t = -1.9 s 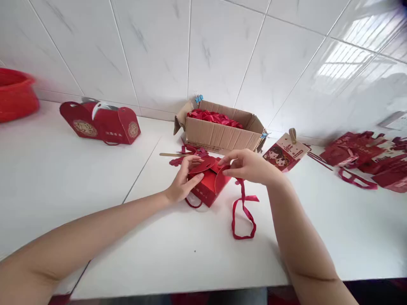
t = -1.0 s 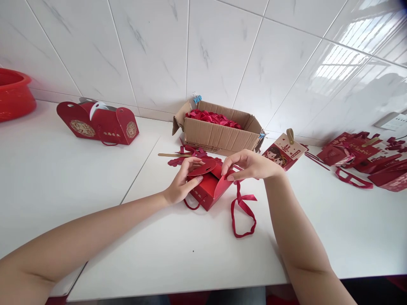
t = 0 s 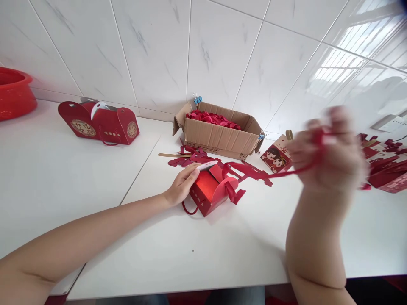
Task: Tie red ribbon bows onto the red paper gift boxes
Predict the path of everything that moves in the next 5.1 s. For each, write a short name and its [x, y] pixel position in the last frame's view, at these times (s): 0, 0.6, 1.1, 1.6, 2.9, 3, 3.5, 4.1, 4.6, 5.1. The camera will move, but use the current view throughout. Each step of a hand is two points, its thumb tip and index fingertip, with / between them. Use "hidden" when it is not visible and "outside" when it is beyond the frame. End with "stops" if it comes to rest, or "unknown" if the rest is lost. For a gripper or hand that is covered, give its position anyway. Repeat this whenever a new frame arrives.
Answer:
small red gift box with rope handle: [211, 189] [208, 190] [209, 193] [211, 193] [207, 199] stops
red satin ribbon: [232, 186] [232, 186] [233, 188] [233, 188] [241, 181] [241, 176] [225, 173] [233, 186] [231, 190] [231, 193]
left hand: [200, 170]/[213, 165] [199, 167]/[210, 170] [201, 172]/[214, 173] [203, 174]/[218, 167] [203, 173]/[217, 169] [204, 174]/[218, 169] [203, 174]/[219, 168] [203, 175]/[219, 170] [200, 173]/[216, 169] [199, 172]/[211, 179]

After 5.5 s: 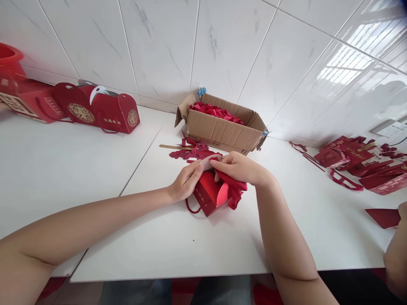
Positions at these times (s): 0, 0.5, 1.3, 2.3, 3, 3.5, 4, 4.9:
red satin ribbon: [234, 188] [233, 191] [232, 190] [209, 158] [205, 151] [205, 152] [205, 147] [230, 124]
left hand: [204, 165]/[216, 166] [201, 150]/[216, 156] [210, 157]/[205, 162] outside/[168, 9] outside outside unknown
right hand: [209, 163]/[220, 183] [206, 167]/[231, 177] [204, 168]/[232, 174] [229, 182]/[228, 173] [253, 166]/[247, 158] [278, 135]/[266, 136] [273, 130]/[258, 132] [276, 95]/[257, 104]

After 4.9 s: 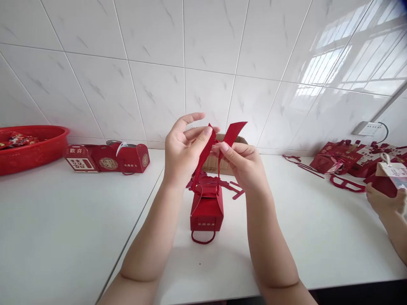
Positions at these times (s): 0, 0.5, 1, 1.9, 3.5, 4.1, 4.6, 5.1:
red satin ribbon: [202, 163] [209, 162] [205, 163] [212, 165] [217, 171] [220, 174] [219, 179] [215, 203]
left hand: [213, 129]/[204, 116] [220, 136]/[217, 132] [207, 128]/[206, 128] [213, 129]/[211, 127] unknown
right hand: [221, 145]/[214, 150] [220, 146]/[218, 161] [232, 135]/[228, 143] [233, 136]/[227, 143] [227, 148]/[220, 152] [230, 162]/[221, 165] [230, 166]/[219, 171] [269, 220]/[265, 225]

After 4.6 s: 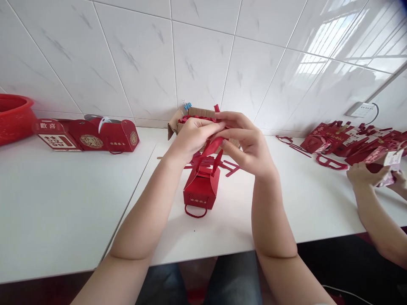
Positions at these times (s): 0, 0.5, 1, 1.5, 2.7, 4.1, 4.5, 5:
small red gift box with rope handle: [202, 188] [203, 189] [206, 189] [212, 192] stops
red satin ribbon: [211, 150] [206, 179] [208, 179] [205, 179] [210, 178] [213, 181] [213, 182] [217, 180]
left hand: [226, 122]/[219, 140] [166, 160]/[164, 168] [162, 172]/[158, 180] [180, 177]/[175, 176] [194, 170]/[190, 183] [195, 178]/[188, 190] [195, 178]/[189, 189] [197, 173]/[192, 169]
right hand: [223, 139]/[211, 145] [258, 193]/[253, 198] [265, 196]/[261, 202] [265, 157]/[263, 145] [226, 174]/[229, 189] [228, 179]/[230, 184] [231, 184]/[235, 194] [231, 173]/[228, 184]

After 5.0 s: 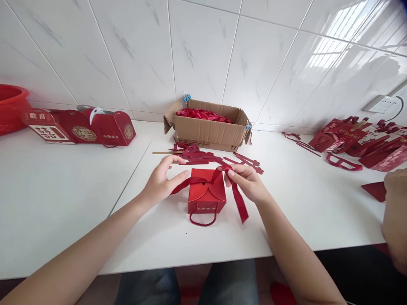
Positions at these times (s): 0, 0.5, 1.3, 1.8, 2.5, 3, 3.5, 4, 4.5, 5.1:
red satin ribbon: [212, 180] [217, 178] [217, 175] [217, 180] [206, 177] [210, 172] [206, 176] [203, 176] [197, 182] [201, 176]
left hand: [190, 171]/[186, 166] [222, 167]/[218, 170] [209, 166]/[203, 169] [201, 178]/[196, 181] [208, 159]/[202, 162] [204, 173]/[199, 172] [203, 177]/[202, 176] [204, 180]/[198, 179] [202, 180]/[194, 172] [205, 174]/[199, 165]
right hand: [228, 172]/[225, 184] [220, 177]/[215, 171] [215, 175]/[211, 179] [213, 177]/[212, 183] [206, 178]/[210, 192] [206, 176]/[213, 167] [206, 178]/[211, 171] [205, 179]/[205, 181] [199, 188]/[201, 186] [206, 176]/[204, 185]

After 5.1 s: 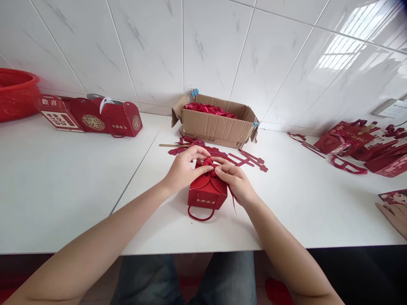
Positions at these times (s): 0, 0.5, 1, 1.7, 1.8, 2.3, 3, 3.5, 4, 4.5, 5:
red satin ribbon: [209, 168] [213, 173] [204, 178] [205, 182] [205, 182] [206, 180] [205, 183] stops
left hand: [212, 166]/[206, 158] [207, 171]/[208, 173] [203, 171]/[208, 173] [204, 176]/[208, 179] [204, 176]/[206, 180] [199, 173]/[199, 176] [202, 172]/[201, 175] [205, 172]/[210, 175] [201, 174]/[210, 176] [203, 175]/[206, 176] [200, 172]/[205, 174]
right hand: [213, 169]/[211, 177] [210, 171]/[204, 180] [220, 170]/[217, 156] [219, 180]/[210, 174] [221, 178]/[209, 177] [226, 178]/[211, 173] [226, 179]/[207, 180] [225, 179]/[207, 182] [226, 182]/[206, 185] stops

